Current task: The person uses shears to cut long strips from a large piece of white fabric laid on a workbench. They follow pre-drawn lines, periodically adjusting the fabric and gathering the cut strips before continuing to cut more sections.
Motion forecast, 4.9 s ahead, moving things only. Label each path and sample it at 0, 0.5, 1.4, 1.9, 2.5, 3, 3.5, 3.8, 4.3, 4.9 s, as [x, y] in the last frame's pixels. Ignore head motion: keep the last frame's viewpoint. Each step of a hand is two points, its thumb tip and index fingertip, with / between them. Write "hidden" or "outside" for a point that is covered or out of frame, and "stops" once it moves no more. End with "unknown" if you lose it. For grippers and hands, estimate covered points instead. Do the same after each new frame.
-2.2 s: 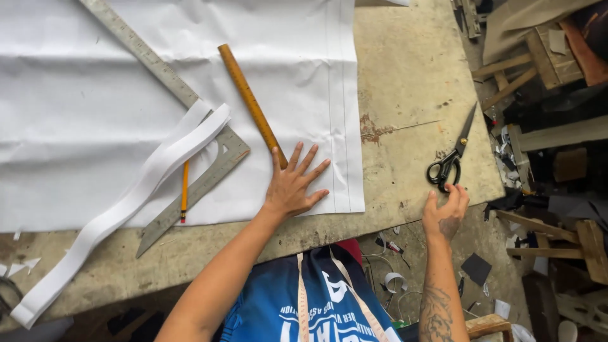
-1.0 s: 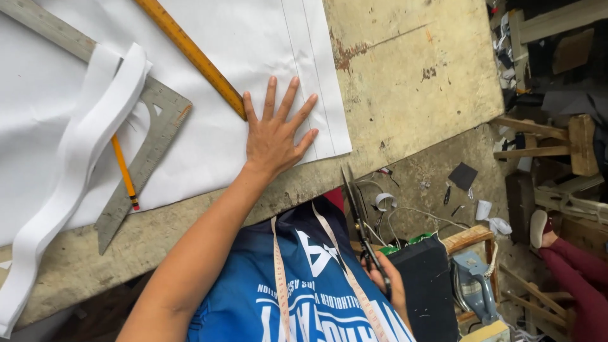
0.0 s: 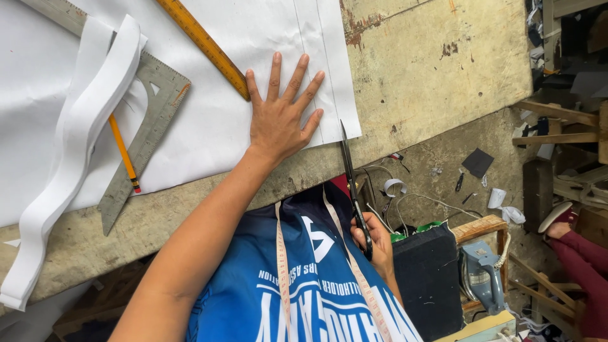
black tailor's shears with brass pivot: [352, 188] [352, 187] [352, 182] [349, 174] [351, 174] [348, 159] [346, 143] [347, 138] [345, 124] [340, 104]
left hand: [323, 112]/[324, 71] [323, 112]/[324, 71] [319, 108]/[322, 69] [313, 103]/[313, 65] [310, 93]/[318, 58] [314, 90]/[322, 56] [306, 89]/[321, 55] [305, 88]/[314, 58] stops
right hand: [355, 232]/[351, 224] [355, 229]/[352, 223] [352, 227]/[352, 220] [347, 217]/[350, 211] [351, 218]/[350, 214] [345, 204]/[348, 199] [341, 188]/[345, 185] [343, 184]/[347, 183] [339, 170]/[344, 170] [336, 152]/[341, 151]

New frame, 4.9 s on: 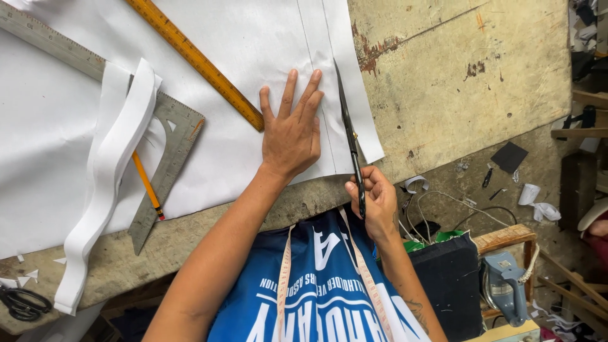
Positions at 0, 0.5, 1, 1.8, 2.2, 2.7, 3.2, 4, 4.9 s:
black tailor's shears with brass pivot: [351, 139] [347, 124] [350, 125] [346, 109] [343, 103] [338, 86] [337, 79] [329, 45] [325, 11]
left hand: [313, 118]/[326, 91] [312, 118]/[325, 92] [305, 23]/outside [303, 22]/outside [303, 24]/outside [299, 26]/outside outside outside outside
right hand: [347, 181]/[353, 179] [344, 171]/[349, 168] [349, 172]/[358, 171] [346, 157]/[354, 154] [339, 146]/[348, 145] [333, 137]/[343, 136] [334, 129]/[342, 130] [324, 96]/[332, 96] [320, 64]/[331, 68]

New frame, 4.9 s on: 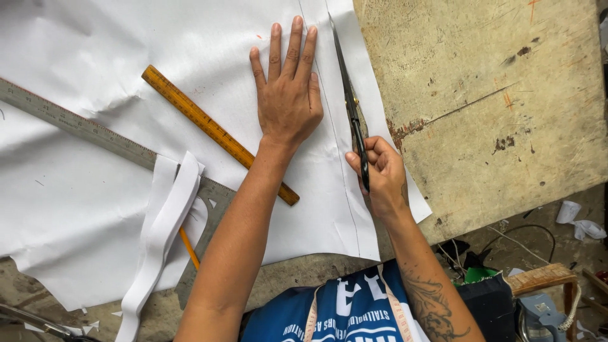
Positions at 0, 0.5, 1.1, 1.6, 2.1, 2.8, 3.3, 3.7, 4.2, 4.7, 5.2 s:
black tailor's shears with brass pivot: [351, 105] [348, 95] [350, 93] [346, 79] [340, 61] [331, 28] [325, 3] outside outside outside outside
left hand: [314, 76]/[312, 28] [315, 66]/[308, 18] outside outside outside outside outside stops
right hand: [348, 154]/[359, 152] [345, 143]/[354, 143] [350, 143]/[362, 146] [346, 131]/[357, 132] [338, 112]/[350, 114] [330, 81]/[343, 85] [321, 57]/[333, 61] [311, 25]/[323, 34] [302, 3]/[317, 14] outside/[313, 0] outside

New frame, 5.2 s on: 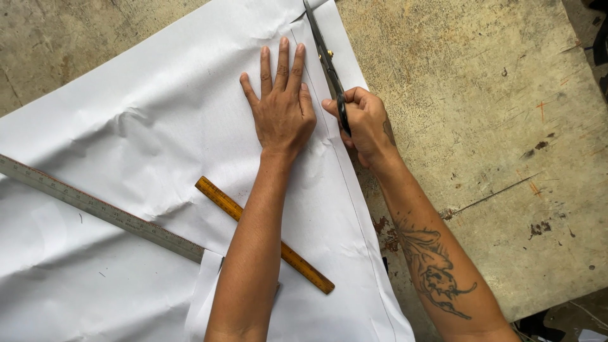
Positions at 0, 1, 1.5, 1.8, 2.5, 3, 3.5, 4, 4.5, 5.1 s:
black tailor's shears with brass pivot: [327, 62] [368, 49] [515, 283] [526, 301] [470, 337] outside outside outside outside outside
long white fabric strip: [366, 109] [366, 109] [404, 152] [383, 207] [186, 318] [195, 314] stops
left hand: [302, 89]/[300, 44] [305, 86]/[297, 47] [435, 218]/[409, 186] [343, 275]/[361, 240] outside [382, 306]/[384, 280] [376, 296]/[381, 274] [376, 297]/[381, 275] [374, 296]/[380, 274] [369, 296]/[367, 270]
right hand: [325, 100]/[339, 106] [366, 107]/[376, 105] [506, 319]/[502, 315] outside/[512, 336] outside outside outside outside outside outside

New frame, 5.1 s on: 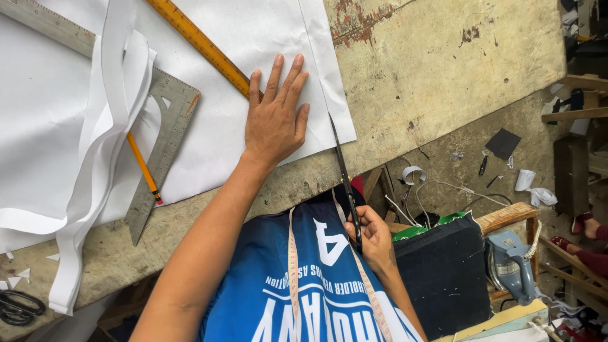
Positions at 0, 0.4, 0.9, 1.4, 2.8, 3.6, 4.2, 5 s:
black tailor's shears with brass pivot: [346, 181] [343, 167] [342, 155] [342, 148] [332, 122] [327, 102] [326, 91] [320, 64]
left hand: [307, 104]/[307, 72] [299, 105]/[306, 85] [296, 106]/[305, 89] [296, 103]/[304, 92] stops
right hand: [346, 225]/[348, 220] [342, 210]/[346, 208] [343, 199]/[348, 198] [342, 193]/[349, 194] [330, 167]/[333, 167] [325, 147]/[329, 147] [327, 137]/[330, 137] [317, 111]/[322, 115]

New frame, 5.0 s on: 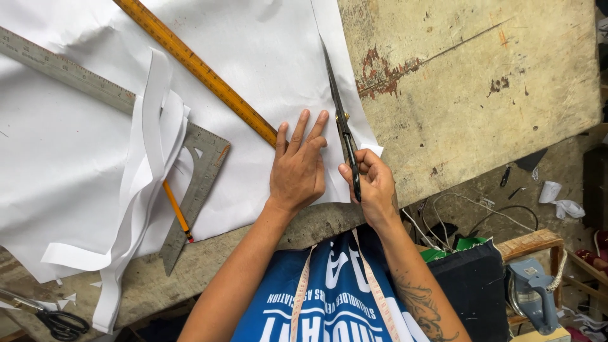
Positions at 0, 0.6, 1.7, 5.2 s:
black tailor's shears with brass pivot: [342, 119] [339, 100] [330, 71] outside
right hand: [339, 165]/[344, 166] [337, 147]/[341, 148] [330, 117]/[334, 120] [311, 41]/[326, 51]

